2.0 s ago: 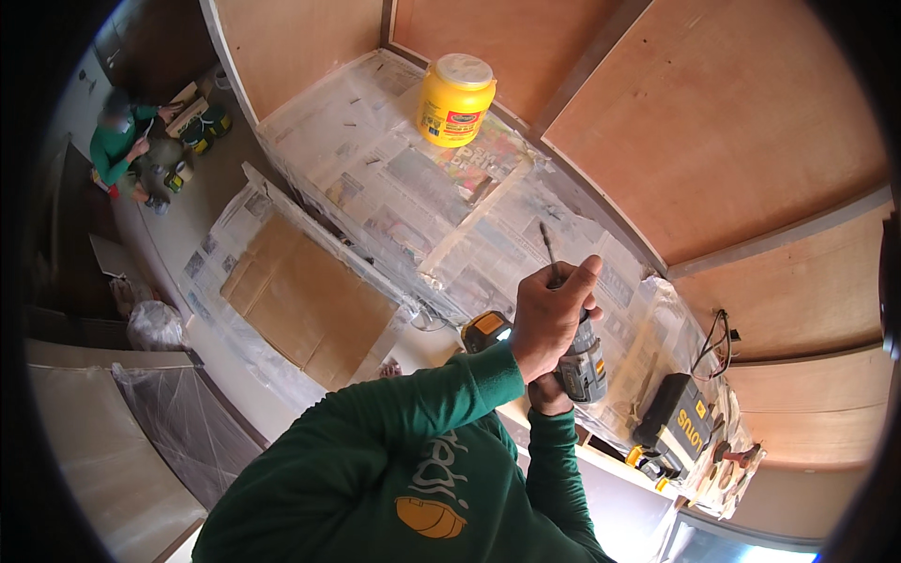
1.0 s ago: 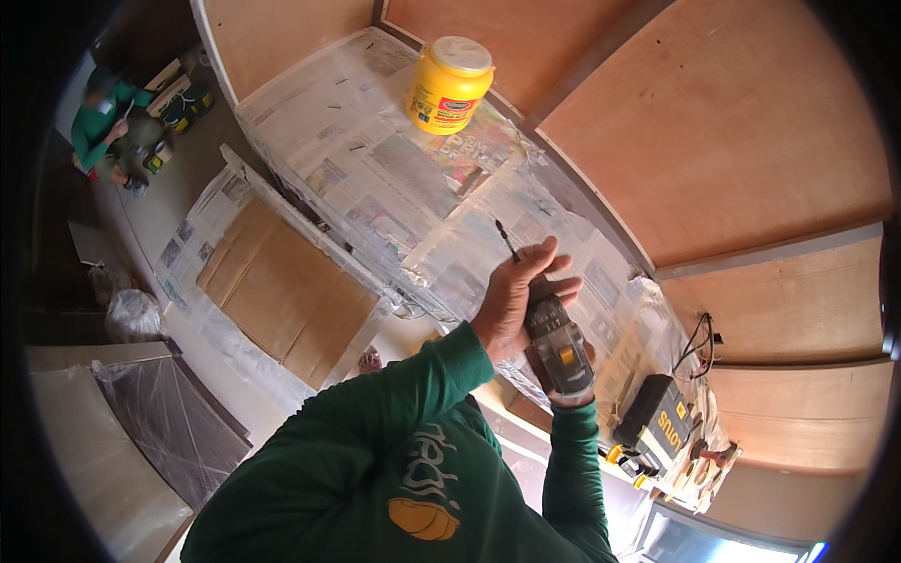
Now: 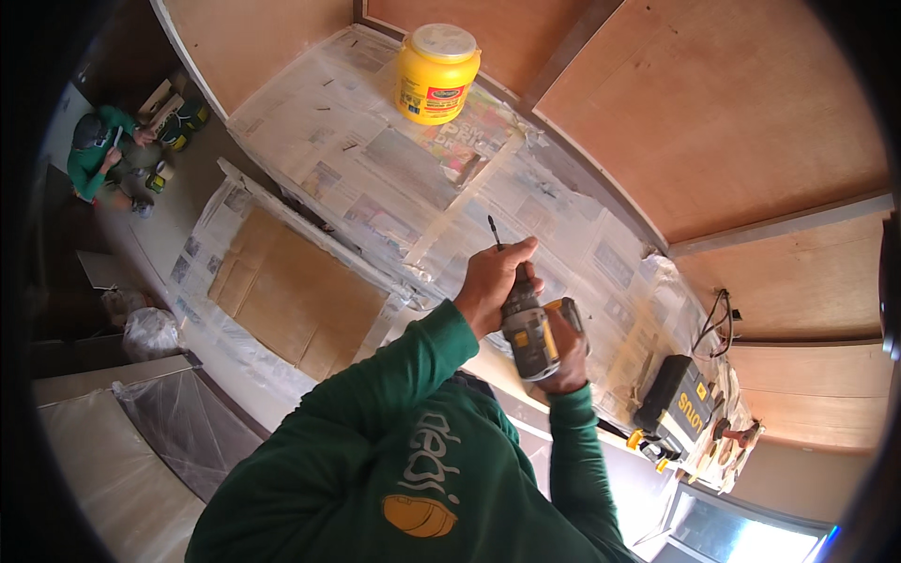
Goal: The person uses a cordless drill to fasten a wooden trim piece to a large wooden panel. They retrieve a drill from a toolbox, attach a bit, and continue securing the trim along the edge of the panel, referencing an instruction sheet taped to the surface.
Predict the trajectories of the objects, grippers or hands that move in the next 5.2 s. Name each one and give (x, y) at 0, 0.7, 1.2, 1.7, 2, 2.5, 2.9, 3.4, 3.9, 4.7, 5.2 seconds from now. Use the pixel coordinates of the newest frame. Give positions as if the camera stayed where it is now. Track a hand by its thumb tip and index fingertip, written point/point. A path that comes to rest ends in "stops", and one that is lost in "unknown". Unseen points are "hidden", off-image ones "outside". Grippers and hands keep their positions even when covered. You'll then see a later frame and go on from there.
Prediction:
grey and yellow cordless drill: (531, 335) (547, 314) (537, 323) (536, 340) (542, 341) (554, 341) (537, 339) (538, 337) (546, 327) (558, 325) (558, 354)
left hand: (541, 235)/(533, 252) (532, 217)/(534, 239) (509, 238)/(521, 260) (525, 275)/(533, 295) (537, 294)/(540, 304) (548, 298)/(553, 310) (546, 282)/(544, 297) (544, 277)/(534, 284) (561, 280)/(560, 286) (526, 264)/(544, 276) (540, 325)/(557, 325)
right hand: (517, 344)/(531, 319) (516, 337)/(519, 318) (510, 340)/(530, 314) (522, 341)/(553, 319) (522, 344)/(558, 324) (520, 345)/(558, 329) (546, 339)/(565, 322) (523, 340)/(557, 322) (511, 334)/(520, 315) (528, 348)/(540, 322) (529, 374)/(534, 352)

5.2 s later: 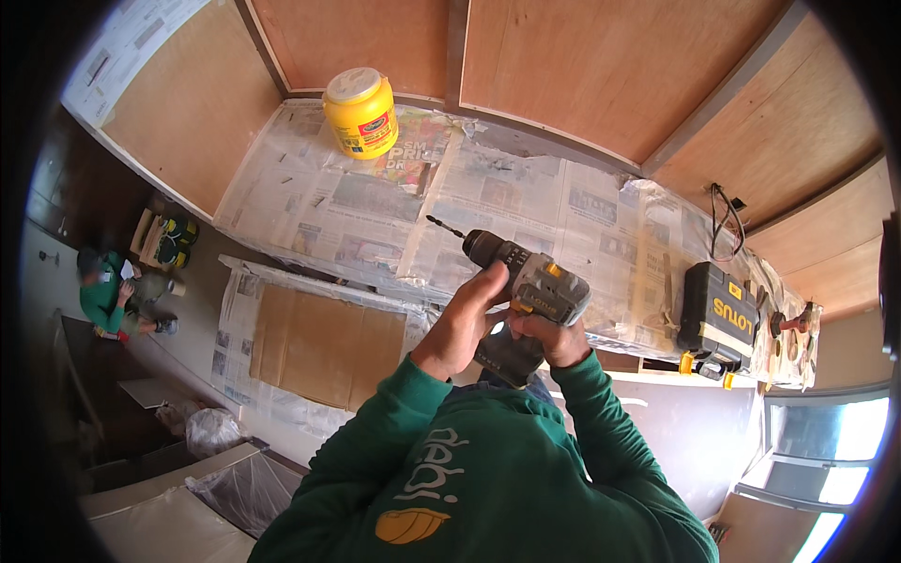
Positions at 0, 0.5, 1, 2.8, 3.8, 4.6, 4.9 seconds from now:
grey and yellow cordless drill: (538, 294) (571, 278) (574, 283) outside hidden outside outside
left hand: (499, 270)/(526, 269) (573, 295)/(567, 277) (572, 297)/(548, 280) unknown
right hand: (523, 325)/(519, 303) (567, 312)/(557, 302) (583, 312)/(571, 296) outside unknown

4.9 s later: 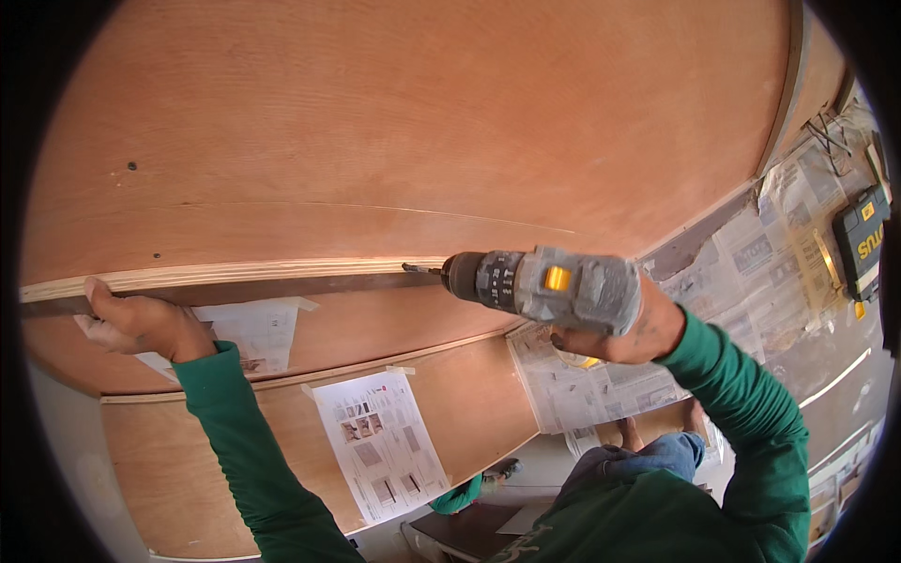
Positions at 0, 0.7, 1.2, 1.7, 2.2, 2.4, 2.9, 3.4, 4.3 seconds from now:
grey and yellow cordless drill: (556, 291) (568, 275) (558, 297) (542, 246) (596, 317) (560, 331) (530, 354) (534, 342) (564, 306)
left hand: (92, 281)/(87, 274) (99, 274)/(96, 262) (98, 271)/(97, 257) (95, 279)/(97, 254) (101, 269)/(105, 248) (93, 274)/(105, 249) (89, 271)/(104, 250) (95, 280)/(111, 258) (98, 281)/(103, 251)
right hand: (566, 340)/(547, 300) (575, 323)/(558, 286) (564, 346)/(555, 315) (575, 278)/(558, 258) (593, 355)/(575, 337) (552, 367)/(541, 345) (528, 397)/(518, 364) (530, 385)/(518, 346) (581, 326)/(565, 268)

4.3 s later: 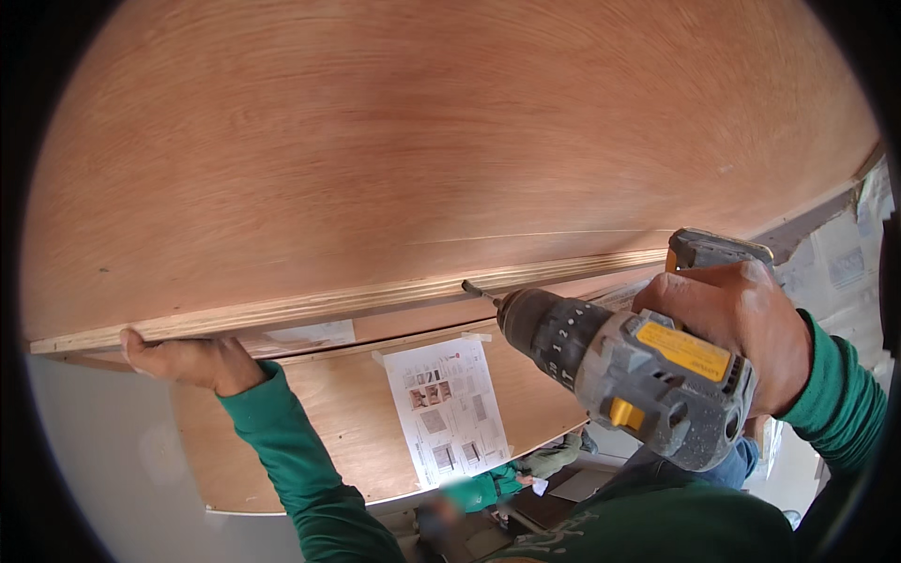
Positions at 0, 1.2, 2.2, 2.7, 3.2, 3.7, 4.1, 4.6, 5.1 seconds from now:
grey and yellow cordless drill: (648, 369) (657, 304) (630, 376) (647, 361) (619, 362) (608, 371) (600, 366) (609, 367) (619, 393)
left hand: (130, 334)/(132, 297) (135, 334)/(130, 309) (129, 328)/(130, 299) (128, 328)/(131, 293) (126, 323)/(135, 284) (122, 326)/(141, 278) (125, 335)/(140, 291) (130, 329)/(134, 295) (128, 330)/(127, 299)
right hand: (662, 398)/(658, 317) (676, 395)/(636, 303) (599, 434)/(590, 389) (629, 406)/(619, 383) (610, 407)/(596, 387) (602, 422)/(595, 386) (596, 424)/(584, 373) (607, 414)/(601, 361) (618, 422)/(627, 355)

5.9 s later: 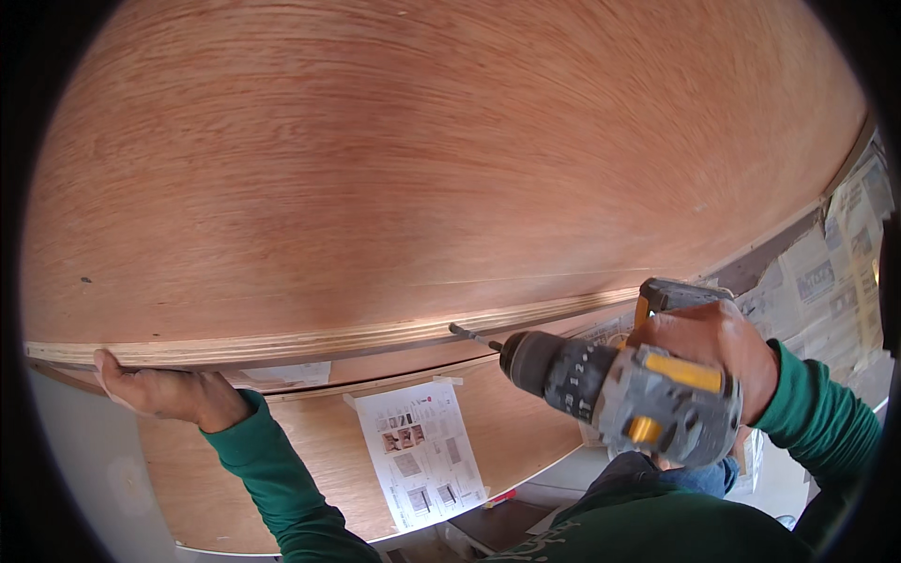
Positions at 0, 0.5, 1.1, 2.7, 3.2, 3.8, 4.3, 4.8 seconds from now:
grey and yellow cordless drill: (649, 391) (651, 381) (677, 352) (802, 472) (697, 406) hidden hidden hidden
left hand: (101, 358)/(102, 322) (100, 356)/(101, 319) (106, 338)/(102, 321) (118, 309)/(121, 334) (111, 335)/(117, 325) (116, 320)/(114, 333) (128, 299)/(115, 323) (129, 302)/(114, 327)
right hand: (647, 420)/(634, 354) (654, 428)/(639, 352) (663, 402)/(655, 360) (799, 472)/(801, 463) (679, 455)/(667, 420) unknown

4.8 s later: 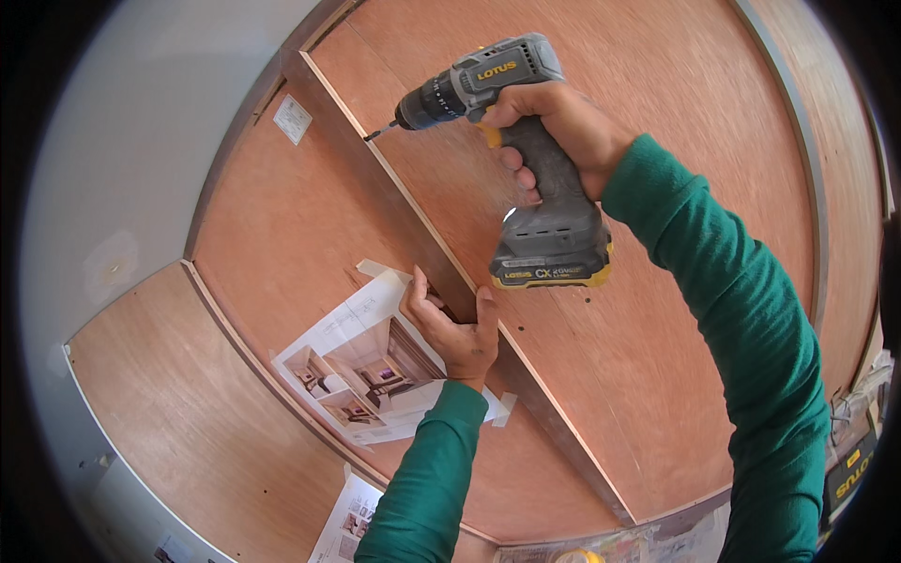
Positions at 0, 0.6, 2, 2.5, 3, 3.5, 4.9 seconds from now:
grey and yellow cordless drill: (521, 135) (514, 95) (483, 136) (511, 129) (520, 121) (526, 104) (752, 557)
right hand: (494, 119)/(495, 134) (471, 80)/(478, 92) (431, 115)/(452, 135) (465, 111)/(476, 116) (476, 105)/(488, 112) (474, 104)/(479, 118) outside/(752, 542)

